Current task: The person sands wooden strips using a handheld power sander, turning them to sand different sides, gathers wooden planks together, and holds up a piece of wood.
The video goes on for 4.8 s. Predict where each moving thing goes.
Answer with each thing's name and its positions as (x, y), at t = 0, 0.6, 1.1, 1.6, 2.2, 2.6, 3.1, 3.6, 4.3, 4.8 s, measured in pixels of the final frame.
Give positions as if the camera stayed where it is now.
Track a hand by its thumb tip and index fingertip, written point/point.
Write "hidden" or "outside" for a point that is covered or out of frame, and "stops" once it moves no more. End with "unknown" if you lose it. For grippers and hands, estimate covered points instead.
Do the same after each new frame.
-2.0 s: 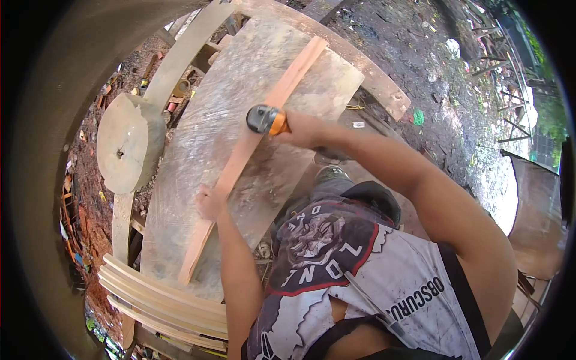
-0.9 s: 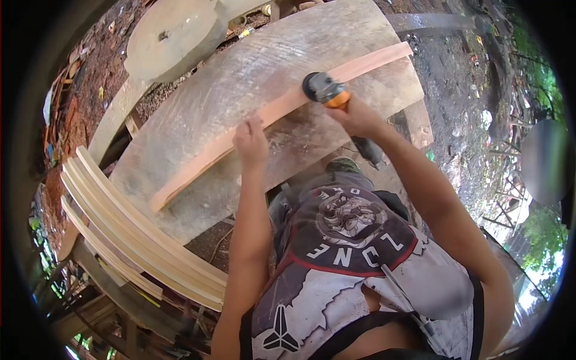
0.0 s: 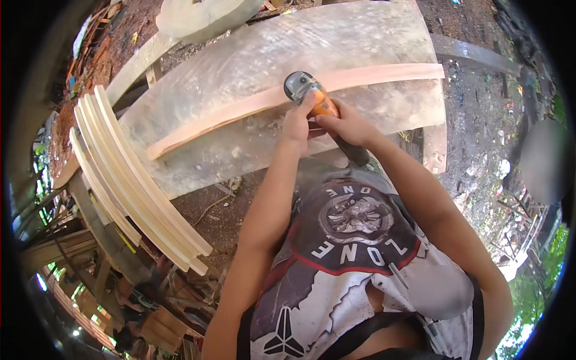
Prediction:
orange and black power sander: (321, 105) (427, 93) (459, 100) (372, 104) (260, 123) (326, 111) (409, 101) (407, 101) (262, 121) (368, 102)
left hand: (309, 93)/(319, 100) (432, 75)/(427, 89) (467, 86)/(458, 98) (368, 91)/(374, 106) (243, 118)/(268, 116) (315, 104)/(330, 112) (409, 89)/(411, 107) (411, 94)/(405, 108) (246, 119)/(269, 118) (361, 92)/(372, 107)
right hand: (317, 117)/(321, 105) (425, 98)/(418, 95) (457, 100)/(448, 96) (369, 115)/(369, 109) (259, 137)/(271, 126) (322, 123)/(331, 112) (405, 107)/(403, 105) (403, 104)/(398, 103) (256, 135)/(271, 121) (360, 111)/(366, 104)

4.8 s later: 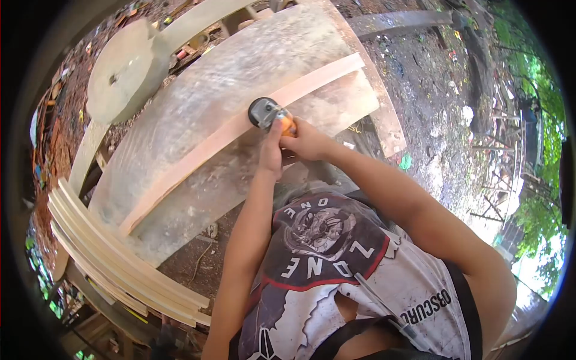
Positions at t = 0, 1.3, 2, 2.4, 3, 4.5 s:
orange and black power sander: (284, 125) (278, 111) (379, 81) (368, 87) (290, 118) (237, 151)
left hand: (272, 120)/(291, 128) (261, 106)/(276, 110) (379, 65)/(375, 81) (367, 70)/(365, 85) (277, 109)/(294, 116) (223, 149)/(246, 146)
right hand: (278, 139)/(287, 127) (288, 121)/(284, 117) (377, 83)/(369, 84) (366, 87)/(356, 88) (286, 125)/(281, 125) (234, 164)/(238, 155)

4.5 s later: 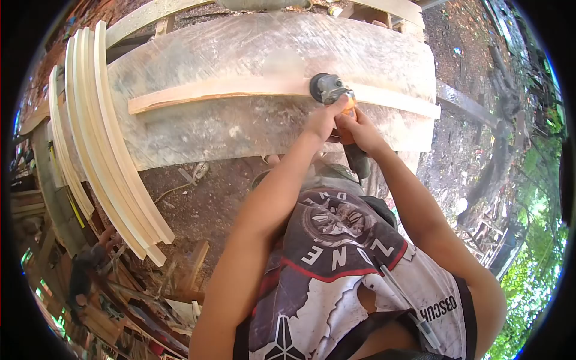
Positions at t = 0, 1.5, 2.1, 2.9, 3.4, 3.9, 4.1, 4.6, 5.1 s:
orange and black power sander: (346, 106) (306, 113) (397, 118) (272, 98) (343, 104) (416, 117) (434, 126) (429, 118) (359, 121)
long pinkish wooden strip: (286, 85) (286, 85) (286, 85) (286, 85) (286, 85) (299, 86) (297, 85) (323, 93) (316, 101)
left hand: (344, 95)/(350, 109) (298, 101)/(310, 114) (403, 110)/(396, 125) (259, 86)/(278, 99) (342, 93)/(345, 111) (277, 99)/(268, 80) (271, 99)/(265, 82) (338, 109)/(323, 97) (358, 115)/(361, 125)
right hand: (339, 113)/(336, 111) (297, 123)/(298, 116) (391, 123)/(387, 123) (258, 108)/(278, 102) (328, 108)/(339, 106) (406, 118)/(406, 117) (424, 126)/(424, 127) (427, 119)/(423, 116) (348, 132)/(356, 125)

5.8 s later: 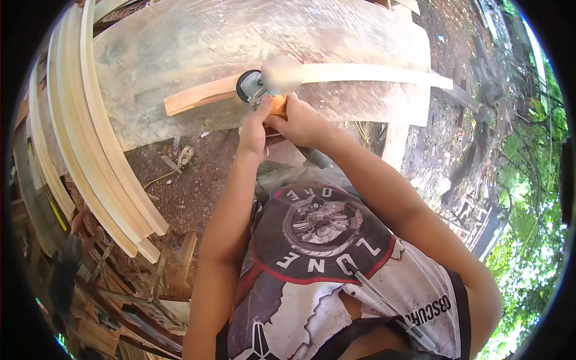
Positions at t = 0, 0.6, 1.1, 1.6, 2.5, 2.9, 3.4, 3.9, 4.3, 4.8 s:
orange and black power sander: (277, 105) (370, 97) (414, 101) (362, 101) (220, 108) (282, 100) (383, 100) (349, 95) (246, 91) (180, 91)
left hand: (265, 95)/(282, 104) (370, 87)/(370, 101) (423, 96)/(411, 106) (367, 94)/(364, 111) (207, 104)/(230, 108) (273, 95)/(288, 105) (388, 94)/(380, 106) (354, 86)/(353, 99) (235, 81)/(257, 89) (162, 80)/(190, 84)
right hand: (268, 118)/(288, 105) (362, 105)/(366, 99) (409, 102)/(405, 103) (353, 107)/(351, 104) (208, 123)/(232, 107) (270, 115)/(288, 104) (373, 105)/(369, 102) (349, 100)/(341, 99) (241, 98)/(241, 96) (172, 98)/(184, 97)

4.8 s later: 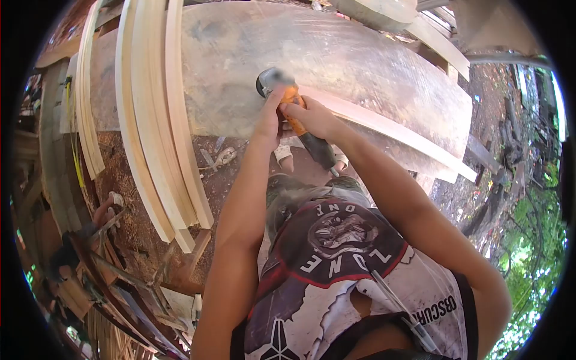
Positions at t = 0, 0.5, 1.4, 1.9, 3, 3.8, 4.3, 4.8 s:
orange and black power sander: (291, 103) (368, 123) (469, 198) (463, 162) (340, 158) (319, 171) (322, 169) (336, 168)
long pinkish wooden strip: (385, 125) (385, 125) (378, 133) (374, 105) (390, 117) stops
left hand: (280, 86)/(298, 99) (369, 111)/(372, 125) (342, 130)/(335, 111) (351, 130)/(341, 116) (250, 131)/(270, 136) (245, 126)/(271, 136) stops
right hand: (285, 108)/(286, 109) (364, 131)/(357, 130) (463, 202)/(463, 198) (461, 163)/(459, 159) (330, 170)/(335, 161) (307, 183)/(314, 171) (309, 181)/(313, 173) (323, 180)/(335, 166)

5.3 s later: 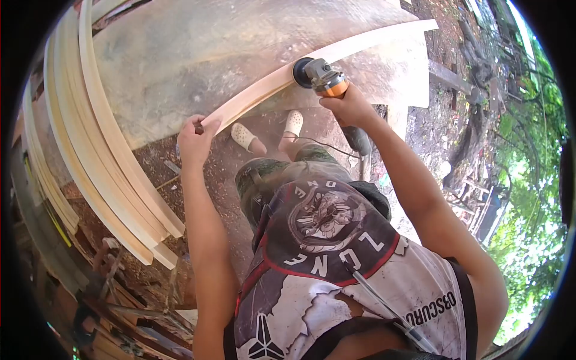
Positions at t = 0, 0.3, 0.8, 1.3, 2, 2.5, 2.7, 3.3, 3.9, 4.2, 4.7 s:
orange and black power sander: (334, 89) (376, 70) (343, 82) (285, 121) (243, 148) (300, 111) (331, 93) (268, 132) (266, 135) (253, 143) (330, 91)
long pinkish wooden strip: (326, 56) (333, 53) (317, 59) (313, 60) (308, 63) (307, 65) (303, 66) (304, 64) (312, 60) stops
left hand: (216, 121)/(204, 121) (228, 120)/(209, 114) (210, 108)/(206, 113) (194, 85)/(209, 106) (185, 79)/(209, 101) (186, 80)/(210, 108) (188, 80)/(211, 109) (189, 80)/(213, 108) (198, 75)/(209, 87) (193, 75)/(219, 102) (192, 78)/(216, 104)
right hand: (323, 103)/(327, 94) (365, 72)/(364, 71) (332, 86)/(334, 86) (274, 132)/(292, 118) (240, 164)/(256, 141) (289, 124)/(303, 109) (317, 100)/(323, 97) (259, 146)/(277, 128) (258, 147)/(276, 129) (245, 159)/(265, 139) (315, 99)/(319, 97)

